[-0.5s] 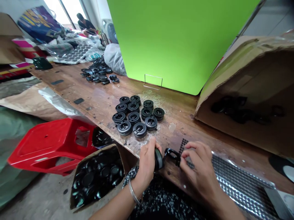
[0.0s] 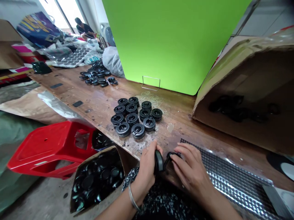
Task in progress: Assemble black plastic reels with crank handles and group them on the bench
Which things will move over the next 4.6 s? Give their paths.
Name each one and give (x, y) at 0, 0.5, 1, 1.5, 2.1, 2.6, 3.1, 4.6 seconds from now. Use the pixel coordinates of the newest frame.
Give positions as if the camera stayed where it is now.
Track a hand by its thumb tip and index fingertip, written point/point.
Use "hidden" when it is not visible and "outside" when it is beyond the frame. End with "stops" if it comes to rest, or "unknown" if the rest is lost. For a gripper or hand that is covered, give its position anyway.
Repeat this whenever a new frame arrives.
black plastic reel with crank handle: (160, 161) (167, 169) (152, 162) (153, 164) (164, 172) (161, 170) (156, 160) (154, 158)
left hand: (157, 139)/(162, 157) (177, 178)/(177, 167) (147, 138)/(158, 152) (146, 140)/(160, 154) (159, 146)/(170, 162) (158, 145)/(166, 160) (148, 138)/(158, 151) (144, 136)/(156, 147)
right hand: (178, 163)/(171, 157) (186, 162)/(182, 162) (183, 150)/(181, 153) (183, 150)/(182, 152) (173, 162)/(172, 167) (176, 172)/(169, 163) (183, 148)/(182, 151) (172, 145)/(171, 151)

